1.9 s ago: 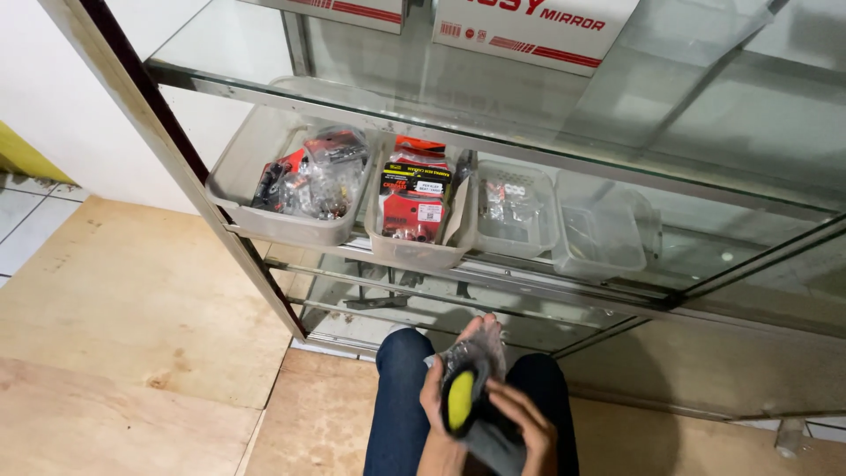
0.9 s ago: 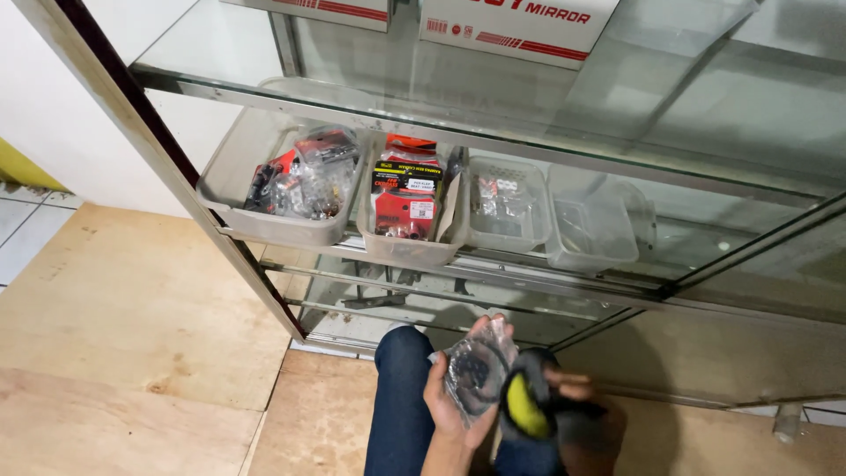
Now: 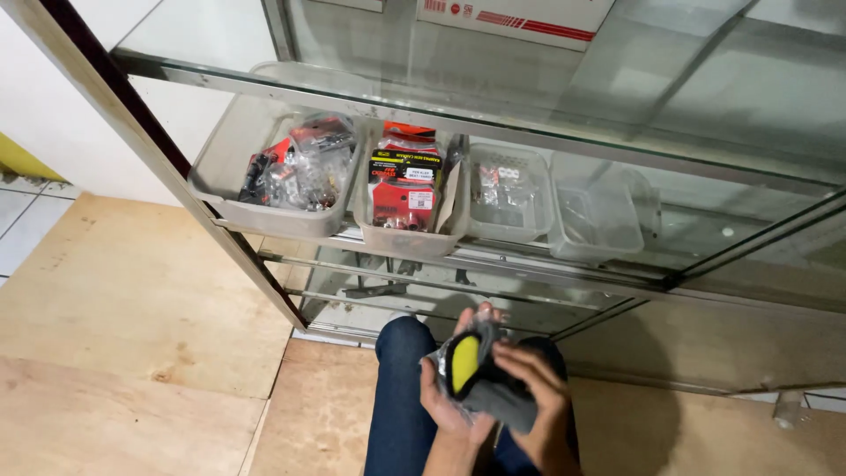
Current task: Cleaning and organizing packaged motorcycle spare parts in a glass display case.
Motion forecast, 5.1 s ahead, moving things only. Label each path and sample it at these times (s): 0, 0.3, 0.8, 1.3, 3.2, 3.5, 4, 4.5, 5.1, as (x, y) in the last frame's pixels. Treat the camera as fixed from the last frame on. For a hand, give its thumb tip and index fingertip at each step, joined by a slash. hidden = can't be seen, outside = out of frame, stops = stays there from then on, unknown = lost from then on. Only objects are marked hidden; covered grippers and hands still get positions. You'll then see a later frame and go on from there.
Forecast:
gray and yellow cleaning cloth: (484, 378) (486, 451) (466, 411) (494, 378) hidden (497, 394) (529, 370) (499, 408) (475, 438)
clear bag with coiled black cable: (456, 352) (461, 356) (466, 343) (458, 370) (480, 367) (485, 347) (470, 377) (470, 360) (475, 362)
left hand: (418, 356)/(472, 309) (406, 349)/(458, 306) (415, 347)/(459, 306) (444, 357)/(491, 318) (446, 350)/(485, 316) (451, 359)/(490, 323) (435, 356)/(483, 316) (425, 348)/(473, 309) (428, 349)/(482, 318)
right hand: (494, 382)/(498, 351) (505, 434)/(489, 427) (473, 420)/(482, 381) (505, 386)/(510, 353) unknown

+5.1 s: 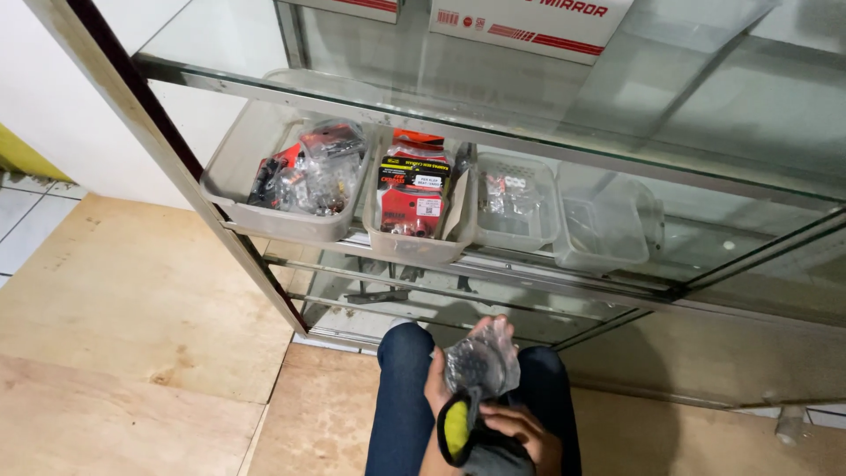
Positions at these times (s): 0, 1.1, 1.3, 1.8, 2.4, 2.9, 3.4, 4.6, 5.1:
gray and yellow cleaning cloth: (478, 439) (560, 424) (510, 388) (544, 394) (549, 404) (500, 442) (480, 440) (502, 393) (553, 380)
clear bag with coiled black cable: (481, 362) (483, 365) (481, 395) (481, 371) (482, 373) (458, 359) (470, 359) (502, 351) (494, 381)
left hand: (434, 348)/(488, 318) (440, 347)/(490, 314) (465, 360)/(516, 330) (441, 350)/(497, 320) (448, 353)/(496, 325) (419, 344)/(460, 308) (435, 348)/(479, 316) (458, 353)/(503, 325) (463, 364)/(509, 331)
right hand: (510, 429)/(497, 415) outside/(557, 440) (533, 406)/(537, 370) (558, 407)/(552, 376) (563, 422)/(557, 386) (536, 425)/(527, 399) (500, 435)/(494, 418) (515, 398)/(518, 379) (554, 395)/(558, 388)

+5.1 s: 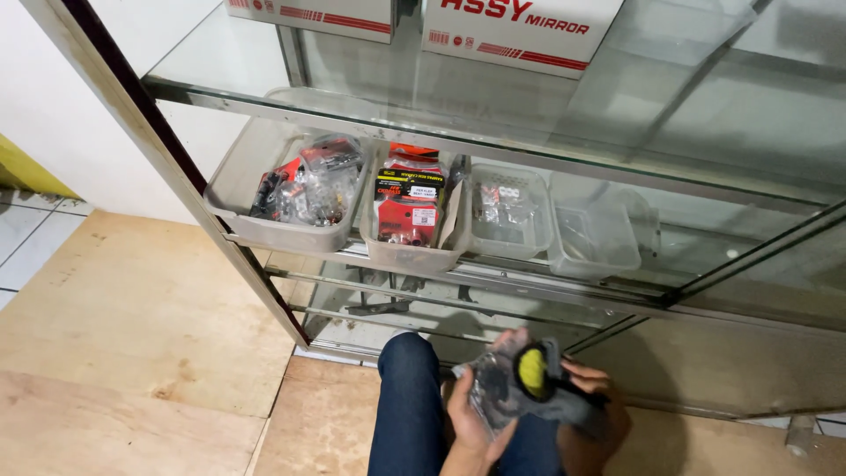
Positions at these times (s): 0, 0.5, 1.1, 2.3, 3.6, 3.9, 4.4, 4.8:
gray and yellow cleaning cloth: (551, 386) (534, 401) (504, 437) (454, 449) (564, 402) (546, 398) (501, 446) (504, 392)
clear bag with coiled black cable: (492, 386) (467, 374) (464, 363) (458, 367) (471, 366) (489, 360) (484, 369) (469, 365)
left hand: (462, 369)/(506, 337) (423, 356)/(479, 324) (401, 357)/(469, 318) (393, 356)/(455, 319) (445, 370)/(457, 327) (486, 369)/(480, 342) (442, 356)/(480, 352) (433, 366)/(471, 323)
right hand: (552, 400)/(556, 394) (519, 457)/(510, 432) outside/(509, 444) (485, 451)/(472, 418) (581, 381)/(555, 360) (566, 400)/(550, 376) (520, 431)/(504, 418) (517, 407)/(523, 375)

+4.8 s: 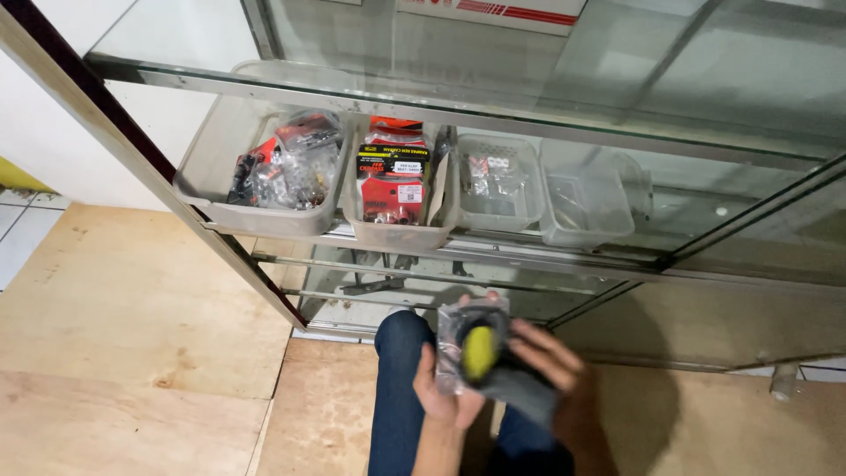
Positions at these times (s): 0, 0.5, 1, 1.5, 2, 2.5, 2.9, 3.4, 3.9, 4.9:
gray and yellow cleaning cloth: (500, 365) (517, 350) (491, 429) (465, 424) (456, 377) (476, 340) (510, 373) (476, 421) (469, 384) (518, 342)
clear bag with coiled black cable: (463, 341) (466, 341) (457, 337) (457, 338) (451, 325) (460, 363) (469, 336) (465, 339) (474, 328) (486, 351)
left hand: (425, 344)/(462, 298) (424, 337)/(471, 297) (404, 331)/(442, 292) (398, 334)/(441, 290) (405, 332)/(439, 293) (440, 335)/(471, 307) (424, 325)/(464, 294) (407, 329)/(455, 293) (426, 332)/(464, 296) (448, 337)/(491, 301)
right hand: (513, 379)/(518, 347) (523, 369)/(520, 335) (505, 428)/(490, 388) (484, 425)/(472, 386) (474, 393)/(477, 346) (492, 359)/(501, 313) (507, 362)/(512, 325) (506, 419)/(488, 386) (478, 403)/(484, 357) (526, 363)/(529, 334)

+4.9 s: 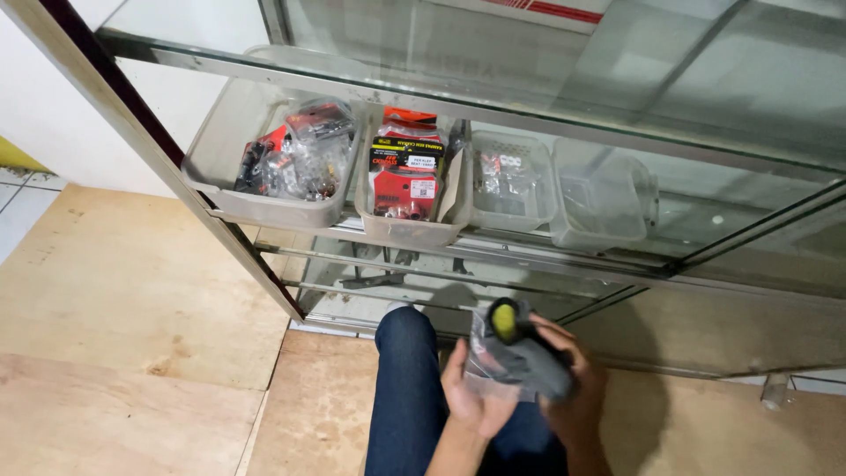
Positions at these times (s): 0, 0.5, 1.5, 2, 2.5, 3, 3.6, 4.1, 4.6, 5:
gray and yellow cleaning cloth: (526, 346) (557, 367) (467, 340) (460, 342) (466, 339) (465, 333) (466, 332) (461, 335) (494, 326) (499, 323)
clear bag with coiled black cable: (492, 354) (468, 339) (571, 207) (612, 155) (585, 157) stops
red packet of small round parts: (319, 120) (319, 120) (319, 120) (319, 120) (319, 120) (319, 120) (324, 119) (280, 155) (413, 305) (453, 317)
left hand: (456, 340)/(500, 304) (453, 353)/(461, 303) (608, 158)/(627, 140) (613, 144)/(619, 131) (606, 162)/(636, 118) (429, 215)/(438, 199) (365, 145)/(348, 124) (306, 201)/(302, 168) (374, 328)/(397, 283) (424, 344)/(430, 287)
right hand: (534, 368)/(538, 339) (526, 394)/(528, 374) (476, 346)/(478, 332) (472, 351)/(482, 342) (476, 349)/(475, 334) (476, 349)/(473, 331) (475, 348)/(474, 335) (473, 352)/(469, 328) (496, 343)/(501, 325) (511, 337)/(521, 295)

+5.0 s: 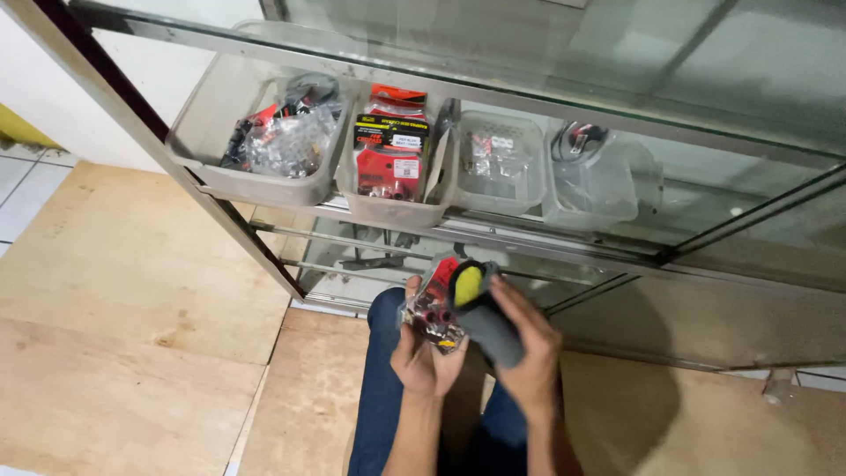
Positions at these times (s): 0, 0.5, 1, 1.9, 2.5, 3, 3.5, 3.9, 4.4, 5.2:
gray and yellow cleaning cloth: (482, 312) (528, 330) (468, 404) (459, 426) (455, 359) (533, 355) (455, 364) (516, 375) (444, 372) (506, 426)
red packet of small round parts: (439, 304) (444, 313) (438, 312) (453, 324) (470, 319) (448, 321) (446, 320) (442, 317) (450, 315) (491, 346)
left hand: (404, 329)/(416, 272) (377, 332)/(417, 278) (368, 327)/(405, 272) (380, 316)/(430, 268) (412, 337)/(459, 285) (363, 326)/(430, 266) (386, 333)/(447, 280) (353, 328)/(422, 268) (393, 326)/(432, 283) (437, 335)/(478, 296)
right hand: (494, 327)/(506, 286) (473, 356)/(480, 314) (458, 368)/(465, 325) (479, 426)/(463, 385) (461, 385)/(469, 344) (534, 369)/(539, 334) (463, 393)/(469, 349) (466, 382)/(460, 345) (460, 385)/(460, 352) (580, 423)/(593, 414)

